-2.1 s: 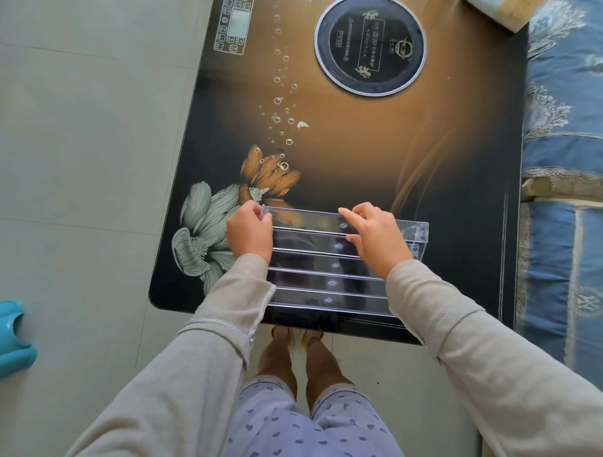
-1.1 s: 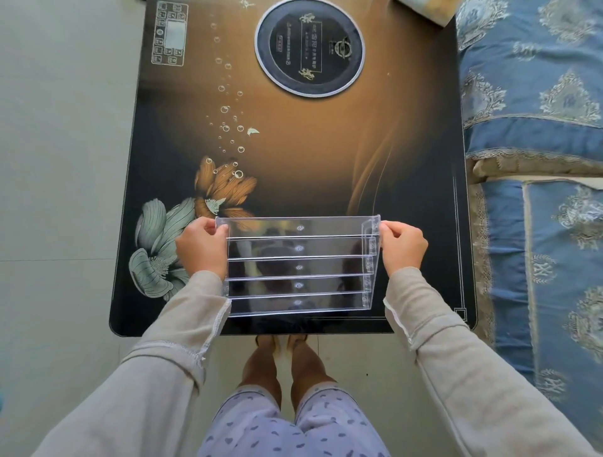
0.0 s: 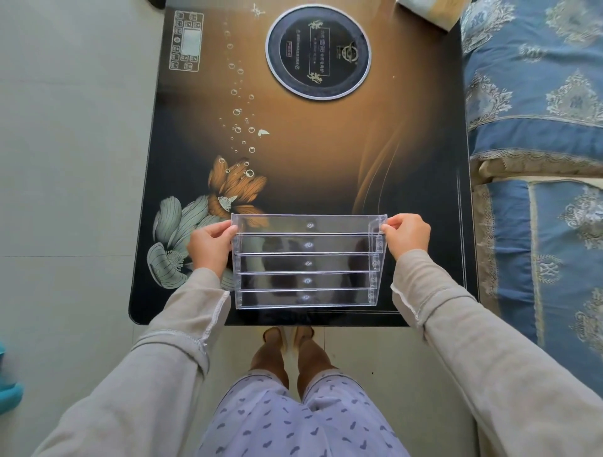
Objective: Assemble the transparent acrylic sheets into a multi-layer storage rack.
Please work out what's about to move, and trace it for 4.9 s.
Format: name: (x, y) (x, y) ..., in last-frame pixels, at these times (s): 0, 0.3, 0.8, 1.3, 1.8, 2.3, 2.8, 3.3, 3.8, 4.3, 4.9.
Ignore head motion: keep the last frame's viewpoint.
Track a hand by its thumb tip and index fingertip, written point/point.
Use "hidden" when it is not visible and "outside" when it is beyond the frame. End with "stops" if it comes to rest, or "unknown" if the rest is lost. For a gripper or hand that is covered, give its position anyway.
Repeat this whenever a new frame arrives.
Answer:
clear acrylic tiered storage rack: (308, 261) (310, 266) (311, 267) (293, 254) stops
left hand: (236, 228)/(229, 223) (235, 236)/(232, 226) (233, 248)/(228, 237) (191, 391)/(202, 386) (180, 452)/(186, 441) outside outside outside outside outside outside
right hand: (385, 223)/(384, 225) (387, 230)/(386, 233) (391, 242)/(393, 240) (380, 375)/(369, 373) (360, 331)/(358, 336) (254, 360)/(250, 379) (216, 388)/(215, 400) (161, 381)/(147, 399) (18, 302)/(24, 305) (41, 281)/(29, 283) (35, 241)/(10, 238)

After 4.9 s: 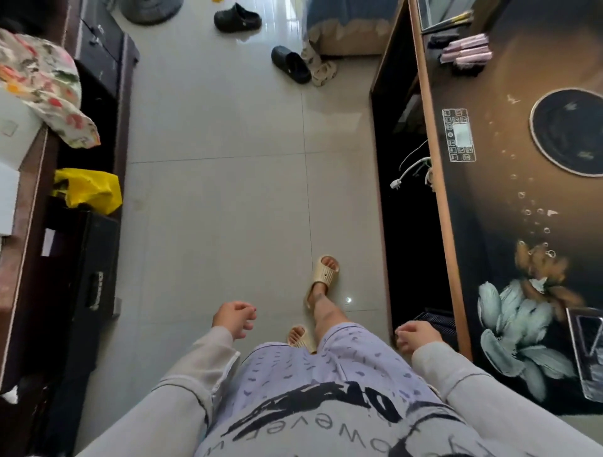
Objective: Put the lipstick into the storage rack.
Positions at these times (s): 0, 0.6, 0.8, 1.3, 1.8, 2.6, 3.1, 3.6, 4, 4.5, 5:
red lip gloss with silver cap: (467, 47) (467, 47) (467, 47) (467, 47) (467, 47) (467, 47) (467, 47) (469, 44) (470, 50) (462, 24) outside
nude lip gloss with silver cap: (465, 54) (465, 54) (465, 54) (465, 54) (465, 54) (465, 54) (465, 54) (465, 54) (467, 57) (473, 49) (465, 80)
pink lipstick tube: (468, 41) (468, 41) (468, 41) (468, 41) (468, 41) (468, 41) (468, 41) (468, 41) (465, 42) (452, 49) (452, 49)
pink lipstick tube: (473, 58) (473, 58) (473, 58) (473, 58) (473, 58) (473, 58) (473, 58) (473, 68) (472, 85) (478, 85) (480, 109)
dark lipstick with black cap: (467, 70) (467, 70) (467, 70) (467, 70) (467, 70) (467, 70) (467, 70) (467, 70) (474, 83) (480, 86) (477, 114)
left hand: (250, 310)/(256, 311) (247, 219)/(252, 222) (260, 167)/(264, 168) (310, 55)/(316, 49) (331, 58)/(334, 61) outside/(420, 12) (450, 18)/(440, 27) (468, 41)/(464, 45) (468, 49)/(462, 49) (468, 23)/(461, 26) outside
right hand: (403, 338)/(394, 339) (405, 195)/(396, 198) (402, 189)/(394, 189) (390, 182)/(386, 171) (455, 115)/(451, 108) (420, 113)/(420, 99) (457, 66)/(452, 60) (463, 52)/(460, 58) (470, 51)/(463, 65) (468, 49)/(469, 51) (457, 87)/(462, 76)

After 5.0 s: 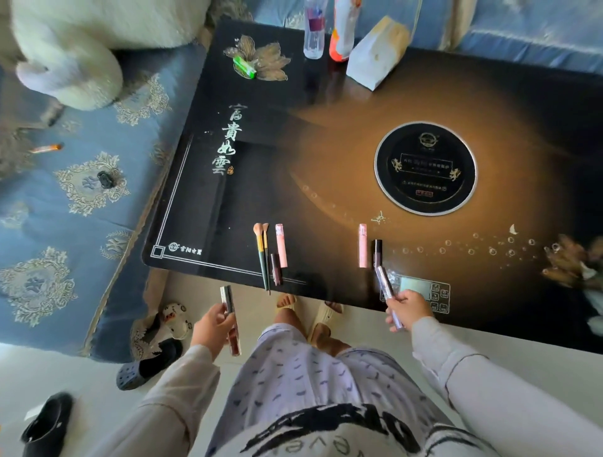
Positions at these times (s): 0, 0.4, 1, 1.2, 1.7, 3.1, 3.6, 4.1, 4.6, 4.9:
red lip gloss with silver cap: (231, 320) (232, 317) (249, 303) (250, 303) (341, 314) outside outside outside outside outside
nude lip gloss with silver cap: (389, 297) (403, 286) (407, 296) (405, 330) outside outside outside outside outside outside
left hand: (231, 316)/(232, 316) (234, 308)/(235, 315) (251, 296)/(250, 300) (253, 297)/(250, 303) (347, 312)/(338, 310) outside outside outside outside outside
right hand: (388, 303)/(391, 305) (400, 292)/(399, 298) (408, 304)/(405, 311) (405, 339)/(401, 346) outside outside outside outside outside outside

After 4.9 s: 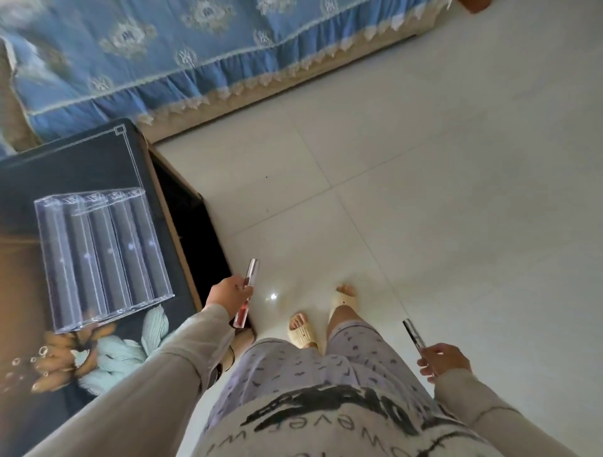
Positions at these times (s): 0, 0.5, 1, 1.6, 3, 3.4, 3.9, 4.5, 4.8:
red lip gloss with silver cap: (246, 292) (240, 305) (230, 262) (161, 221) outside (13, 292) (17, 290) (23, 286) (28, 286)
nude lip gloss with silver cap: (417, 341) (366, 201) (323, 148) (225, 119) outside outside (7, 215) (10, 210) (12, 212)
left hand: (247, 287)/(247, 295) (241, 301)/(242, 304) (227, 254)/(232, 263) (152, 214)/(159, 219) (6, 282)/outside (25, 284)/(13, 288) (27, 283)/(11, 285) (31, 278)/(19, 280) (32, 278)/(25, 282)
right hand: (421, 353)/(421, 359) (371, 204)/(372, 206) (330, 152)/(331, 150) (233, 117)/(235, 121) (2, 204)/outside (13, 214)/(5, 211) (17, 217)/(15, 218) (17, 213)/(16, 217) (20, 214)/(20, 219)

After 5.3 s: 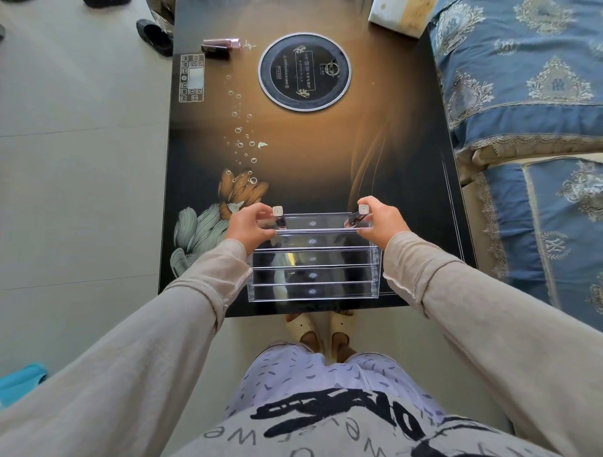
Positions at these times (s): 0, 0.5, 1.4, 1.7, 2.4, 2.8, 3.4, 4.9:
left hand: (275, 232)/(271, 212) (246, 368)/(248, 366) outside outside outside outside outside outside
right hand: (358, 229)/(357, 206) (394, 349)/(392, 344) (348, 342)/(349, 355) (291, 371)/(290, 381) (239, 376)/(231, 392) (132, 345)/(132, 349) (64, 282)/(62, 287) (78, 98)/(65, 91)

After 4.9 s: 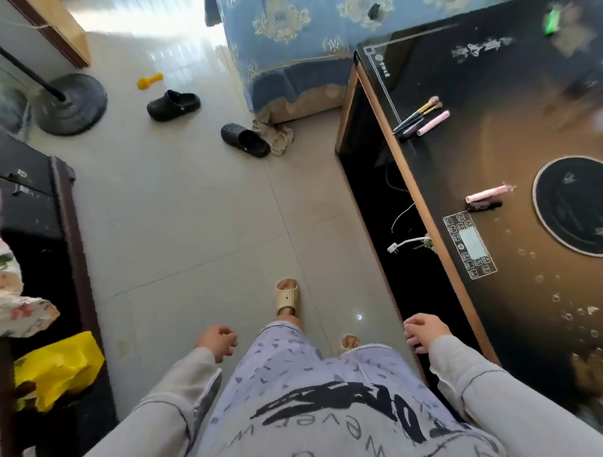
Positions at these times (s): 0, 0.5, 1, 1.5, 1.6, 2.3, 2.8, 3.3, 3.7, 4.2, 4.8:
pink lipstick tube: (433, 122) (433, 122) (433, 122) (433, 122) (433, 122) (429, 128) (433, 129) (366, 123) (360, 124) (404, 143) (420, 213)
pink lipstick tube: (487, 194) (487, 194) (487, 194) (487, 194) (487, 194) (486, 194) (484, 180) (444, 218) (456, 230) (351, 255) (298, 283)
left hand: (231, 338)/(236, 339) (265, 197)/(270, 195) (303, 168)/(308, 170) (384, 113)/(386, 119) (400, 107)/(399, 116) (441, 117)/(433, 115) (447, 118)/(437, 121) (379, 120)/(375, 123) (366, 124)/(368, 126) (409, 142)/(411, 147) (424, 212)/(425, 218)
right hand: (409, 328)/(405, 330) (384, 315)/(376, 314) (452, 222)/(448, 215) (458, 219)/(457, 207) (465, 214)/(462, 204) (491, 189)/(493, 199) (481, 179)/(483, 179) (442, 213)/(443, 217) (453, 225)/(455, 227) (353, 249)/(352, 252) (306, 280)/(296, 283)

